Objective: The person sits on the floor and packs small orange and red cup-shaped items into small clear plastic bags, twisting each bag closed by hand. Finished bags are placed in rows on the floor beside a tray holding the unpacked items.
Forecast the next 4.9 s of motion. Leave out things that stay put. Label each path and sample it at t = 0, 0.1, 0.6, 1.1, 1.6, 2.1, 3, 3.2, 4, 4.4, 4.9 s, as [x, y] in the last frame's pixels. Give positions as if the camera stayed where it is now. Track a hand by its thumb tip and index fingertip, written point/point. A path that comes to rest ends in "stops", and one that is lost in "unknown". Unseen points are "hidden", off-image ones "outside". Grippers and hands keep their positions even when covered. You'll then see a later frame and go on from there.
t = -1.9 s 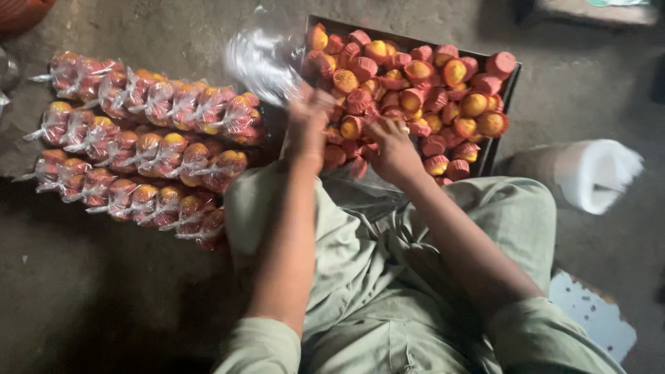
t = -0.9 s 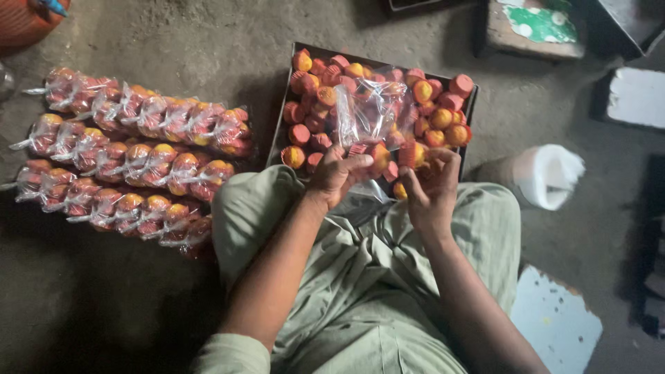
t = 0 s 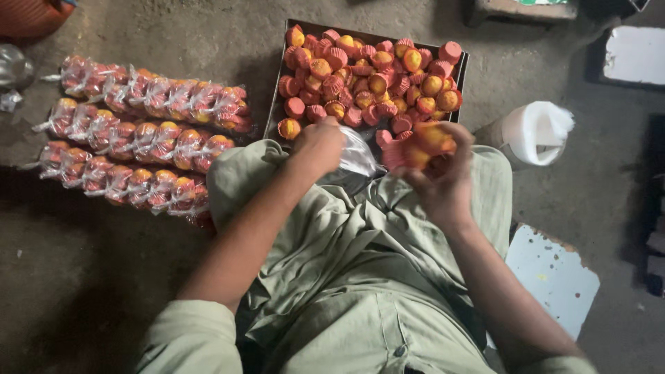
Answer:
clear plastic bag: [355, 156] [367, 156] [398, 161] [336, 108] [278, 75] [282, 79] [296, 79] [293, 82] [296, 80] [321, 96] [393, 147]
handful of cupcakes in red liners: [421, 148] [389, 154] [358, 130] [333, 110] [275, 73] [279, 78] [292, 76] [291, 78] [292, 77] [318, 92] hidden
handful of cupcakes in red liners: hidden hidden hidden hidden hidden [356, 107] [368, 108] [365, 113] [352, 120] [391, 99] [393, 142]
left hand: [333, 150]/[338, 143] [350, 155]/[368, 145] [387, 134]/[390, 135] [311, 104]/[327, 87] [255, 85]/[257, 54] [260, 88]/[261, 54] [272, 86]/[274, 51] [275, 86]/[277, 56] [275, 86]/[277, 54] [299, 93]/[308, 70] [377, 143]/[406, 121]
right hand: [398, 172]/[437, 129] [386, 177]/[393, 151] [396, 169]/[394, 164] [370, 100]/[366, 92] [352, 115]/[352, 103] [355, 122]/[356, 102] [359, 122]/[368, 95] [358, 128]/[367, 105] [348, 137]/[345, 111] [371, 118]/[397, 78] [392, 171]/[388, 153]

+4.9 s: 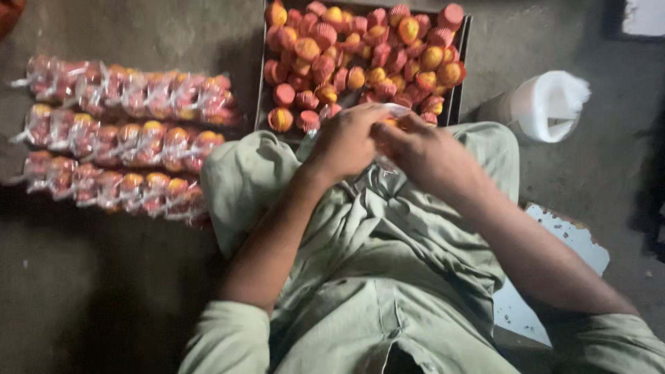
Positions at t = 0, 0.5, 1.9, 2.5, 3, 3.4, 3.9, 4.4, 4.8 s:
clear plastic bag: [389, 133] [441, 177] [372, 230] [445, 184] [456, 201] [434, 196] [229, 94] [235, 112] [235, 112]
clear plastic bag: [340, 144] [340, 144] [340, 144] [340, 144] [340, 144] [340, 144] [340, 144] [355, 160] [370, 145]
left hand: [371, 130]/[402, 105] [536, 208]/[541, 206] [366, 248]/[360, 255] [485, 221]/[492, 191] [466, 231]/[496, 195] [437, 212]/[444, 209] [203, 75]/[208, 82] [340, 136]/[353, 111] [355, 127]/[354, 125]
right hand: [389, 158]/[384, 139] [446, 207]/[441, 184] [407, 247]/[400, 241] [480, 208]/[489, 190] [479, 218]/[474, 212] [458, 216]/[458, 198] [409, 171]/[407, 158] [356, 155]/[350, 149] [402, 135]/[407, 137]

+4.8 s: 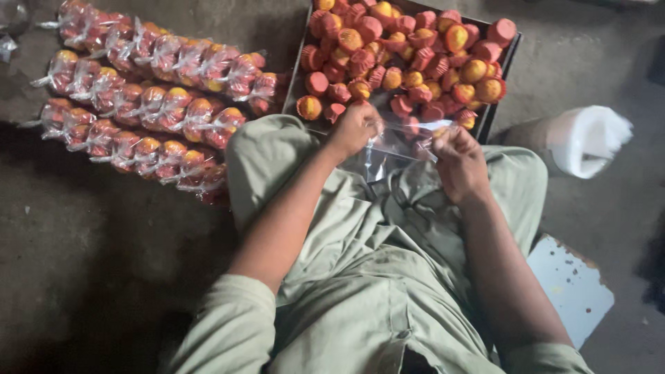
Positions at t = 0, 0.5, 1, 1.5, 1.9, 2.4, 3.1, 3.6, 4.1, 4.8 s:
clear plastic bag: [397, 149] [396, 152] [397, 160] [419, 149] outside [383, 21] [392, 83] [408, 97] [393, 163] [400, 139]
handful of cupcakes in red liners: hidden hidden hidden hidden [425, 93] [398, 102] [414, 137] [431, 163] [424, 168] hidden
left hand: [386, 128]/[384, 125] [388, 126]/[380, 129] [409, 151]/[403, 145] [427, 170]/[441, 153] [329, 26]/[321, 16] [351, 49]/[354, 11] [398, 143]/[398, 126] [406, 147]/[419, 141] [399, 162]/[425, 154] [407, 141]/[436, 129]
right hand: [434, 144]/[439, 147] [417, 157]/[418, 153] [413, 172]/[430, 154] [421, 177]/[427, 138] [420, 93]/[426, 75] [389, 101]/[403, 86] [424, 150]/[446, 136] [409, 180]/[450, 155] [422, 191]/[429, 167] [404, 156]/[403, 146]

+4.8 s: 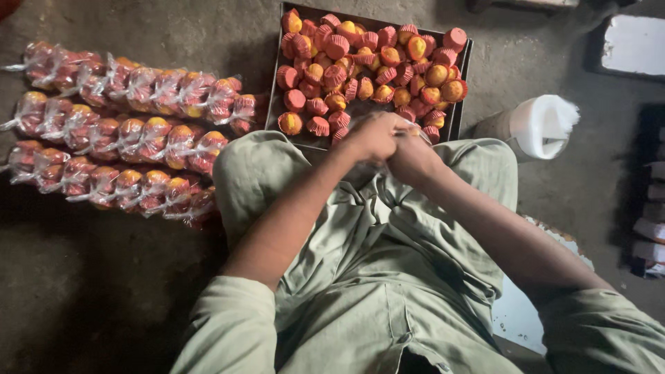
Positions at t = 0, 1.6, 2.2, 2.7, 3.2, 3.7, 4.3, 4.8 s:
clear plastic bag: [379, 145] [348, 65] [354, 67] [366, 76] [413, 146] [463, 186] [460, 192] [465, 198]
handful of cupcakes in red liners: hidden [345, 71] [348, 68] [366, 75] hidden hidden hidden hidden
handful of cupcakes in red liners: hidden [435, 73] [457, 42] [497, 32] hidden hidden hidden hidden
left hand: [387, 146]/[411, 131] [326, 79]/[339, 53] [333, 81]/[345, 53] [345, 91]/[364, 59] [404, 128]/[434, 106] [546, 230]/[548, 226] [535, 245]/[538, 243] [474, 206]/[480, 199]
right hand: [385, 160]/[383, 152] [423, 86]/[436, 65] [461, 47]/[468, 25] [472, 52]/[521, 23] [413, 153]/[412, 149] [461, 217]/[454, 205] [471, 241]/[465, 223] [496, 244]/[501, 231]

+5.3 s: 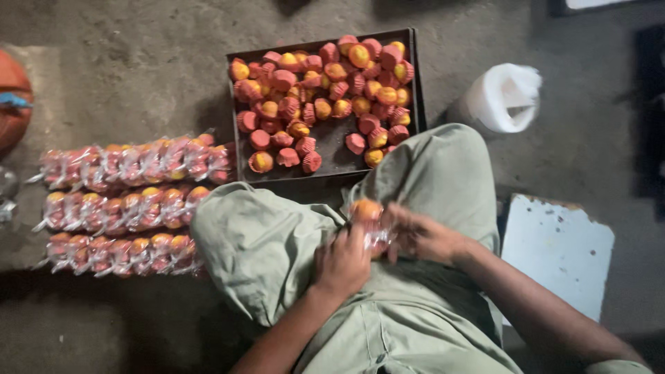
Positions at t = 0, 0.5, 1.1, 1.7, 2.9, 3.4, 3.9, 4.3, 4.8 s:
clear plastic bag: [371, 223] [392, 174] [434, 180] [419, 192] [201, 251] hidden hidden hidden hidden
left hand: [362, 246]/[358, 237] [389, 207]/[402, 205] [459, 218]/[467, 172] [452, 215]/[471, 202] [202, 248]/[190, 248] outside [456, 325]/[485, 332] [405, 267]/[423, 251] [369, 207]/[367, 192]
right hand: [394, 234]/[380, 224] [404, 219]/[401, 184] [481, 186]/[486, 182] [477, 221]/[460, 211] [389, 176]/[399, 171] [381, 174]/[389, 165] [379, 175]/[385, 166] [511, 109]/[513, 109] [443, 157]/[442, 150]

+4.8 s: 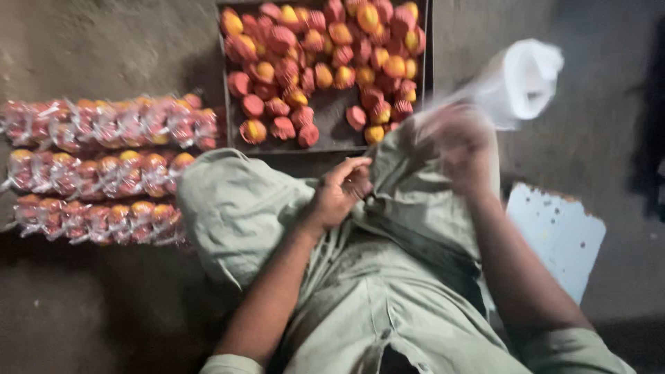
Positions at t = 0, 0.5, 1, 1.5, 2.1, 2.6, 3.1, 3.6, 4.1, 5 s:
clear plastic bag: [457, 112] [263, 144] [271, 145] [343, 163] [339, 138] [322, 135] [349, 160] [271, 84] [268, 72] [310, 104]
bunch of clear plastic bags: [468, 106] [322, 169] [314, 170] hidden hidden [318, 162] [318, 162] [318, 162] [318, 162] hidden
handful of cupcakes in red liners: hidden hidden hidden hidden hidden hidden hidden [349, 112] [292, 103] [343, 142]
left hand: [366, 188]/[365, 172] [251, 149]/[238, 131] [273, 148]/[260, 131] [337, 155]/[342, 137] [287, 119]/[296, 130] [294, 133]/[294, 135] [333, 159]/[330, 141] [252, 92]/[246, 85] [288, 124]/[263, 98] [327, 165]/[337, 133]
right hand: [447, 140]/[448, 133] [336, 184]/[339, 178] [324, 165]/[320, 157] [366, 141]/[371, 142] [378, 115]/[383, 101] [359, 143]/[363, 137] [364, 147]/[366, 139] [349, 128]/[340, 106] [295, 120]/[292, 103] [348, 152]/[367, 128]

